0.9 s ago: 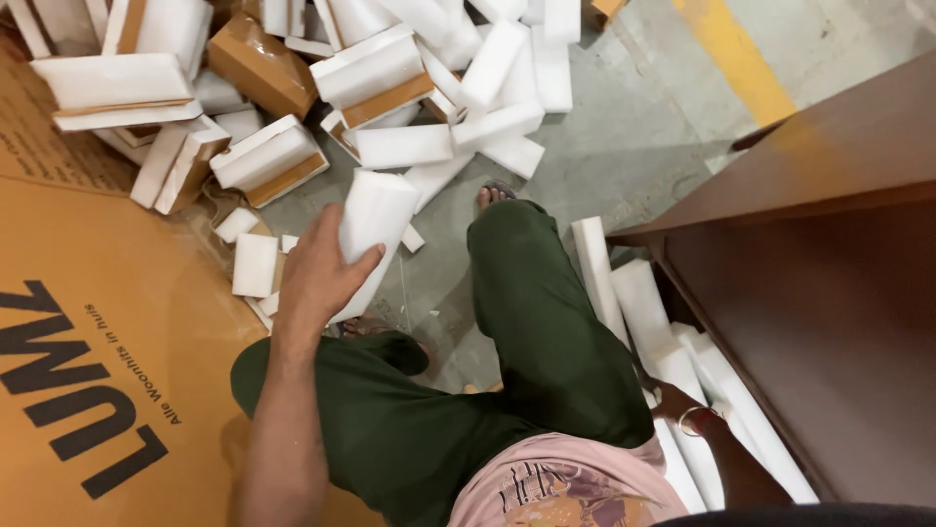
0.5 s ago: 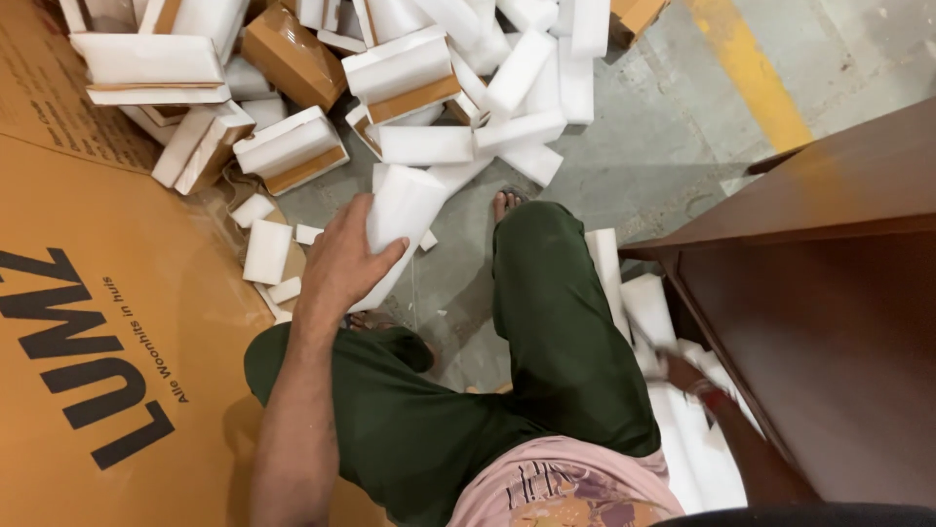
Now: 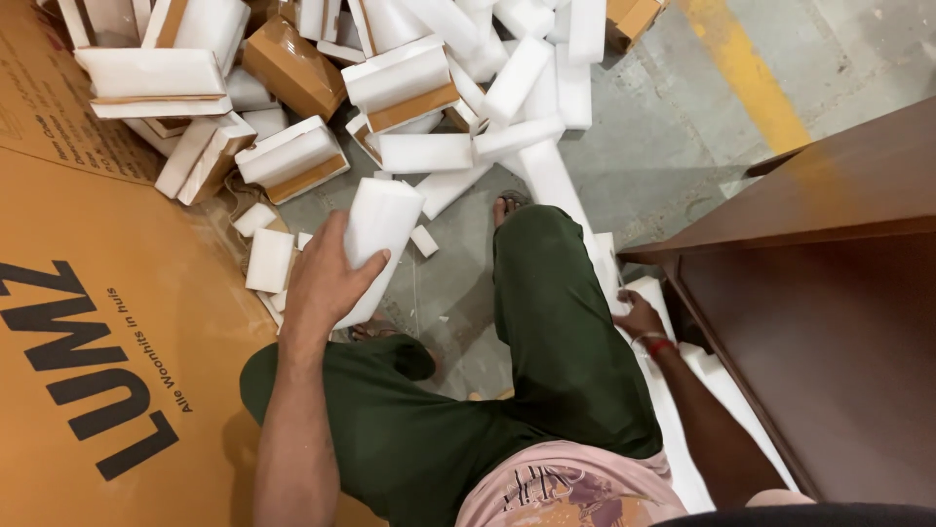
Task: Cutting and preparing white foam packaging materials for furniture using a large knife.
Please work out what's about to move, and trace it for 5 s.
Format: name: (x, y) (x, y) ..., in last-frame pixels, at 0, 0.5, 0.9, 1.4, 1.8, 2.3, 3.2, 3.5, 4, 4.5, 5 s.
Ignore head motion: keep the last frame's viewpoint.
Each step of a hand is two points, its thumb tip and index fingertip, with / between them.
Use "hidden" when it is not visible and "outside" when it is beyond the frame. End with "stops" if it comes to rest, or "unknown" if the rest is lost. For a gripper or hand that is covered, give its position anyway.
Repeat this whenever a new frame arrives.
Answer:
short white foam block: (374, 242) (379, 241) (380, 239) (374, 237) (375, 236) (372, 235) (376, 235) (378, 229) (376, 231) (378, 248) (390, 288)
long white foam strip: (603, 278) (532, 192) (526, 184) (522, 183) (524, 188) (526, 180) (648, 289) (683, 315) (819, 242) (675, 63) (566, 121)
large dark-bladed knife: hidden hidden hidden hidden hidden hidden hidden hidden hidden (545, 88) (498, 144)
left hand: (387, 256)/(350, 214) (389, 255)/(352, 212) (387, 254)/(348, 208) (383, 251)/(345, 209) (382, 250)/(343, 207) (380, 250)/(342, 208) (382, 260)/(348, 205) (383, 258)/(350, 213) (379, 262)/(349, 214) (379, 277)/(360, 226) (391, 313)/(386, 259)
right hand: (603, 313)/(628, 291) (602, 312)/(617, 303) (595, 295)/(608, 287) (600, 297)/(610, 291) (608, 302)/(616, 297) (605, 270)/(614, 270) (619, 234)/(632, 237) (643, 253)/(662, 252) (646, 232)/(663, 203) (596, 136)/(592, 81) (548, 168)/(530, 125)

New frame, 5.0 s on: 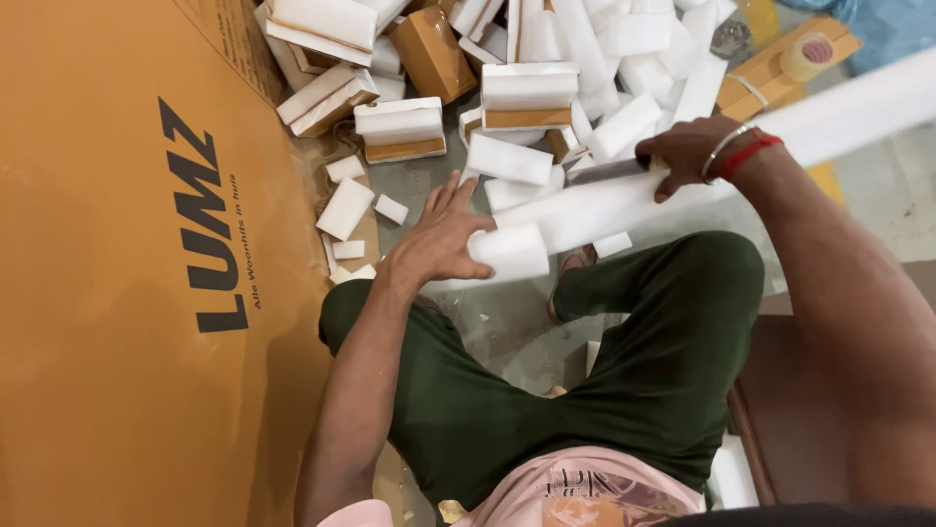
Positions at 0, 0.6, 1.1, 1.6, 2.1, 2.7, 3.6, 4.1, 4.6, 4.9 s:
short white foam block: (490, 258) (481, 243) (475, 267) (478, 223) (495, 209) (493, 201) (482, 210) (494, 234) (507, 291) (506, 298)
long white foam strip: (702, 164) (684, 163) (637, 195) (626, 138) (629, 125) (603, 106) (601, 114) (662, 124) (684, 191) (675, 189)
large dark-bladed knife: (617, 170) (602, 157) (674, 142) (612, 256) (568, 311) (573, 309) (572, 312) (610, 275) (583, 228) (549, 235)
left hand: (486, 280)/(494, 232) (477, 261)/(484, 224) (470, 285)/(481, 247) (474, 239)/(476, 207) (494, 229)/(492, 193) (495, 224)/(485, 189) (482, 229)/(476, 197) (502, 256)/(494, 215) (518, 301)/(510, 259) (527, 304)/(512, 263)
right hand: (658, 202)/(650, 164) (630, 192)/(629, 158) (659, 170)/(656, 170) (594, 268)/(588, 270) (559, 336)/(551, 331) (562, 339)/(557, 332) (560, 341)/(553, 334) (587, 294)/(585, 285) (562, 283)/(561, 240) (540, 294)/(542, 245)

